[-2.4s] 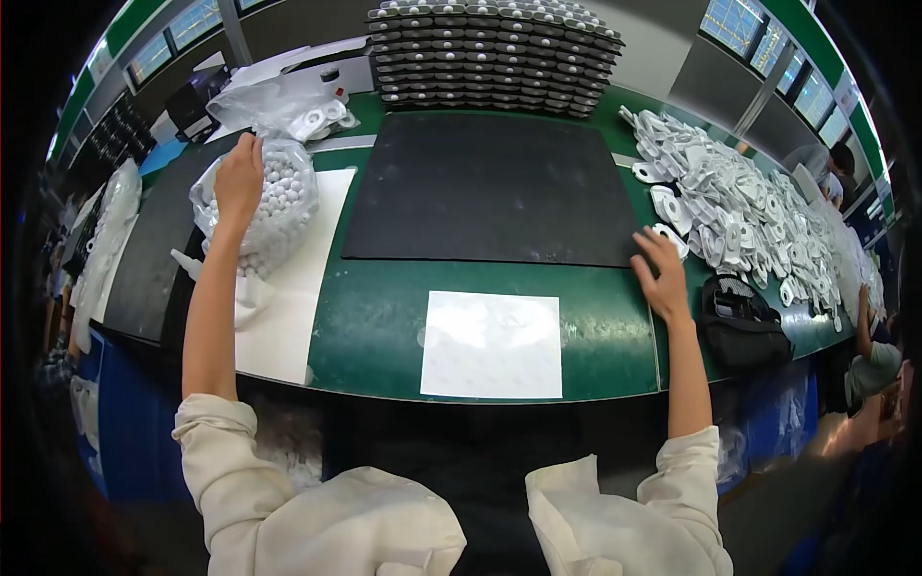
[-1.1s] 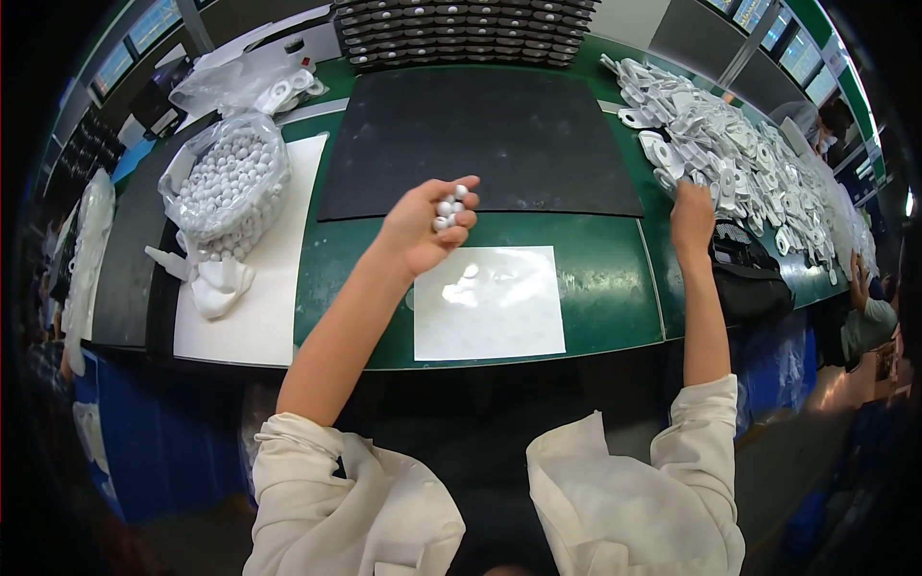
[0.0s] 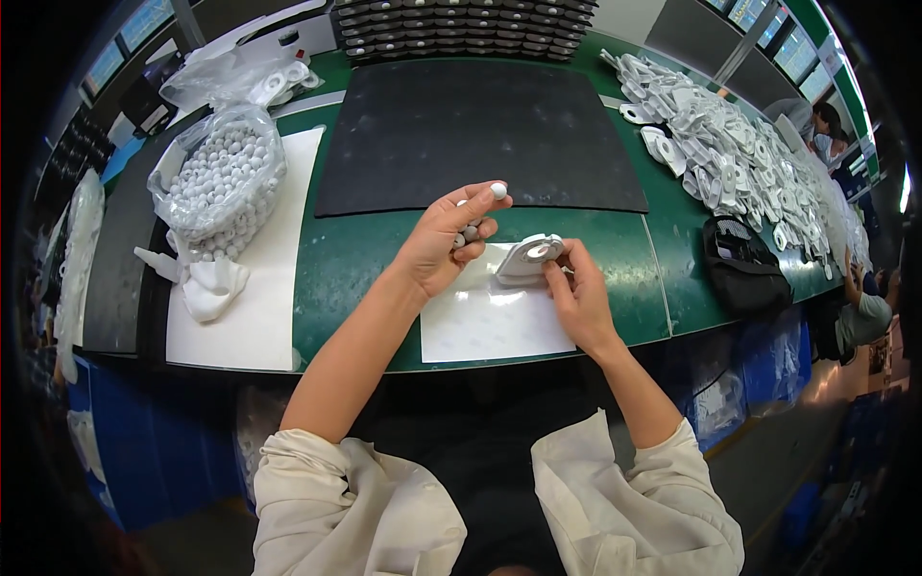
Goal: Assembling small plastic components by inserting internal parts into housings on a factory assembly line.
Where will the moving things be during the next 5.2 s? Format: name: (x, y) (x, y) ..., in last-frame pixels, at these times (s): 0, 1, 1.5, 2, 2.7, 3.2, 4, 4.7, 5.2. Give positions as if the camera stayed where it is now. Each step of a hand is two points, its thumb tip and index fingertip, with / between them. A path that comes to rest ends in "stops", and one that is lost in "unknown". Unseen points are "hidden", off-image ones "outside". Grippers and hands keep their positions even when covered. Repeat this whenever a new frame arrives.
white plastic housing with round hole: (527, 261) (582, 230) (566, 223) (540, 164) (516, 219) (506, 200) (549, 158) (552, 161) (547, 168)
handful of small white balls: (467, 230) (491, 234) (489, 237) (472, 217) hidden hidden hidden hidden hidden
left hand: (493, 193)/(501, 189) (530, 235)/(535, 230) (531, 245)/(529, 235) (506, 199)/(510, 193) (486, 196)/(477, 212) (465, 177)/(475, 200) (520, 133)/(508, 133) (528, 141)/(515, 140) (523, 144)/(511, 144)
right hand: (547, 263)/(545, 255) (583, 239)/(570, 225) (575, 240)/(562, 227) (563, 164)/(552, 162) (517, 190)/(510, 189) (504, 173)/(492, 184) (555, 141)/(536, 141) (558, 142)/(542, 149) (554, 145)/(539, 154)

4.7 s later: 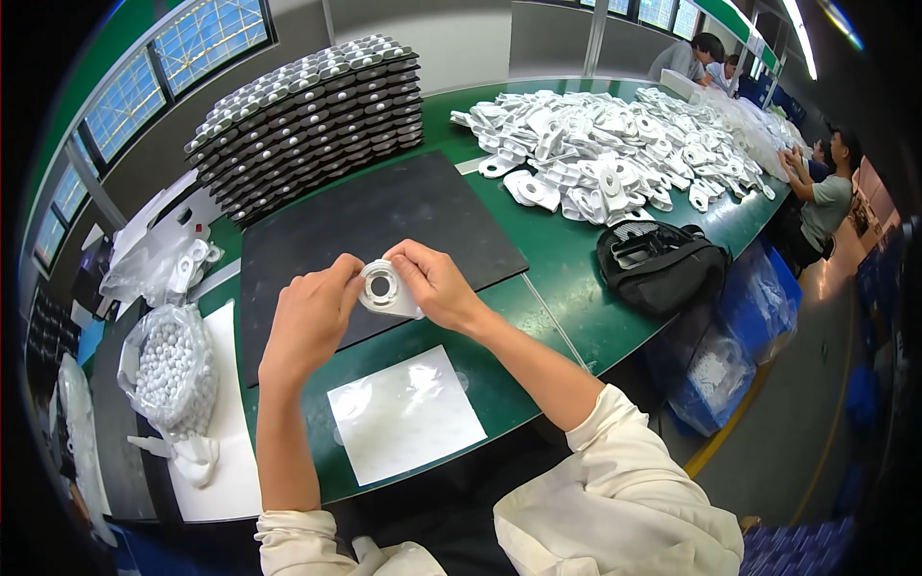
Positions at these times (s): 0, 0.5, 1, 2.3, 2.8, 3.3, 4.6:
white plastic housing with round hole: (386, 288) (386, 295) (390, 290) (433, 294) (420, 291) (379, 279) (390, 265)
left hand: (359, 280)/(353, 281) (360, 282)/(353, 284) (367, 271)/(361, 277) (414, 312)/(446, 260) (417, 292)/(425, 257) (374, 258)/(378, 270) (396, 271)/(390, 277)
right hand: (396, 259)/(388, 270) (396, 262)/(390, 274) (392, 261)/(389, 266) (445, 254)/(434, 269) (430, 251)/(425, 264) (409, 245)/(408, 250) (426, 230)/(419, 239)

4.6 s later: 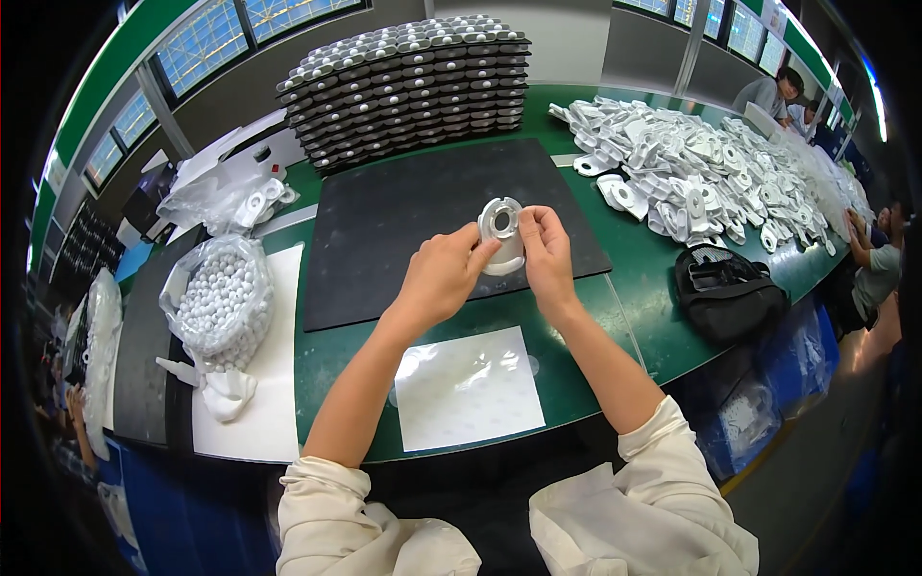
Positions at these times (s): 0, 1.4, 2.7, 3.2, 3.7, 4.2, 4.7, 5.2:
white plastic housing with round hole: (500, 235) hidden (325, 254) stops
white plastic housing with round hole: hidden hidden (449, 285) (464, 354) (463, 360) (519, 311) (516, 318) (386, 270)
handful of small white balls: hidden (331, 244) (423, 307) (427, 314) (431, 314) (448, 318) (450, 328) (393, 309)
left hand: (491, 244)/(481, 250) (328, 191)/(347, 205) (418, 264)/(439, 268) (433, 271)/(443, 264) (439, 272)/(453, 261) (485, 316)/(482, 304) (492, 324)/(490, 325) (440, 277)/(434, 304)
right hand: (528, 211)/(517, 219) (585, 196)/(591, 181) (499, 278)/(499, 268) (508, 346)/(506, 335) (508, 351)/(504, 339) (543, 312)/(537, 294) (543, 315)/(537, 305) (464, 255)/(457, 240)

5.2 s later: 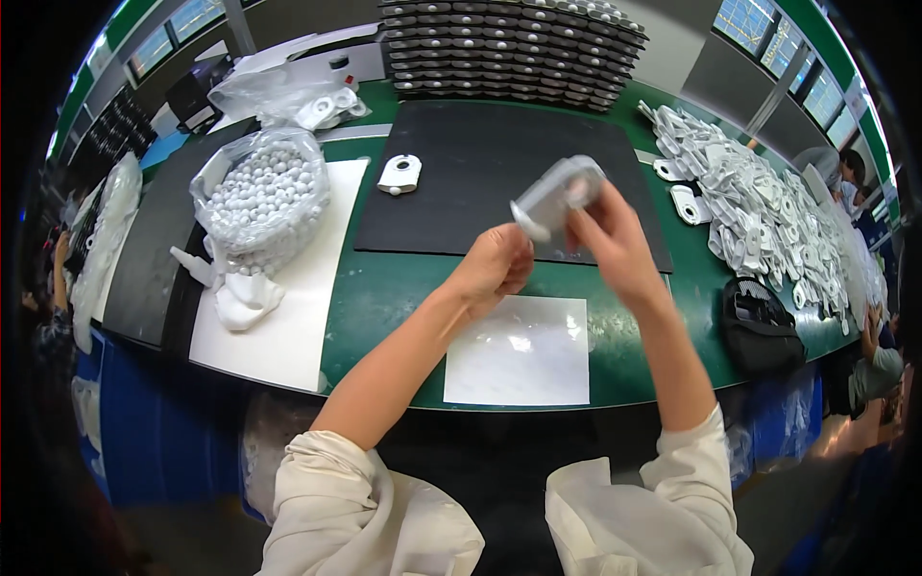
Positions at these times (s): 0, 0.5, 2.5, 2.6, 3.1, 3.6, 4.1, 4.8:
white plastic housing with round hole: (556, 197) (444, 170) stops
white plastic housing with round hole: hidden hidden (678, 318) (673, 319) (592, 313) (552, 314) (557, 313) (616, 283)
handful of small white balls: (464, 247) (417, 222) (504, 275) (505, 275) (505, 271) (504, 274) (504, 280) (532, 279)
left hand: (533, 227)/(516, 253) (395, 197)/(414, 196) (539, 234)/(548, 237) (541, 236)/(550, 236) (539, 231)/(545, 231) (540, 234)/(549, 228) (544, 247)/(550, 231) (571, 287)/(574, 276)
right hand: (569, 213)/(564, 197) (456, 163)/(455, 164) (689, 323)/(694, 311) (687, 323)/(690, 312) (614, 321)/(608, 312) (570, 320)/(566, 313) (571, 322)/(567, 312) (617, 294)/(608, 280)

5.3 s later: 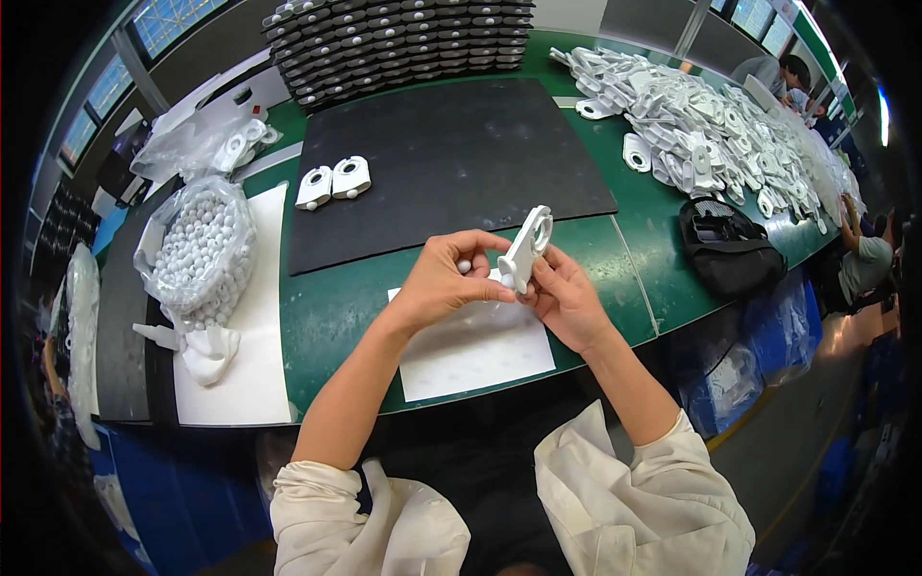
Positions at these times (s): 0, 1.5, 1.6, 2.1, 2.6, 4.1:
white plastic housing with round hole: (526, 249) (330, 269) (324, 255) (298, 283) (340, 218) (423, 174)
left hand: (510, 294)/(508, 254) (334, 297)/(328, 287) (330, 298)/(324, 286) (287, 325)/(282, 332) (141, 303)/(139, 295) (419, 224)/(404, 198)
right hand: (540, 256)/(523, 247) (347, 254)/(337, 249) (338, 258)/(331, 240) (316, 289)/(308, 251) (362, 218)/(351, 183) (446, 178)/(449, 141)

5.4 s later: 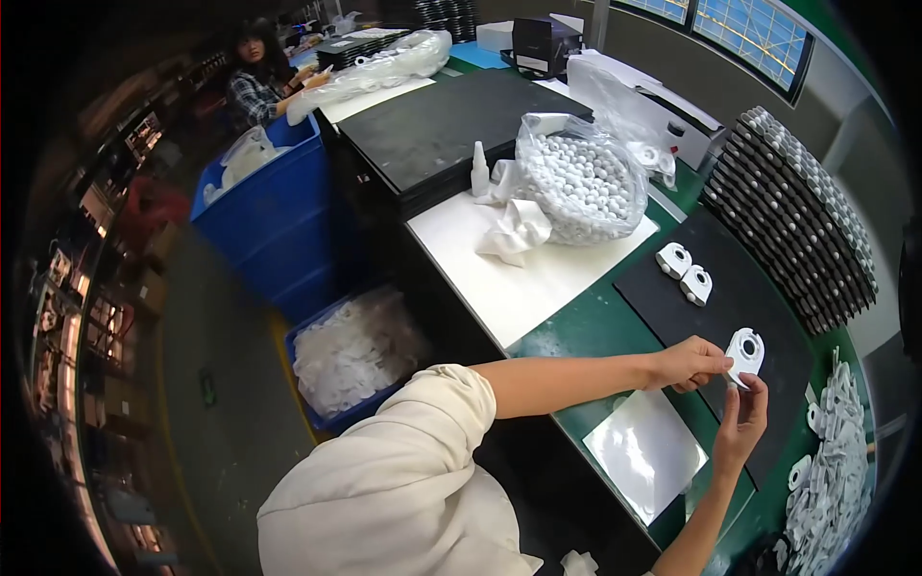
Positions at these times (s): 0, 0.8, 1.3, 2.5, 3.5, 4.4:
white plastic housing with round hole: (743, 356) (742, 359) (735, 361) (739, 364) (741, 366) (722, 304)
left hand: (731, 360)/(713, 377) (732, 365)/(721, 384) (732, 377)/(724, 388) (715, 366)/(718, 356) (686, 290)/(665, 257) (683, 310)/(680, 267)
right hand: (734, 389)/(741, 378) (730, 390)/(745, 374) (734, 388)/(743, 377) (729, 394)/(745, 377) (721, 394)/(740, 379) (721, 337)/(741, 309)

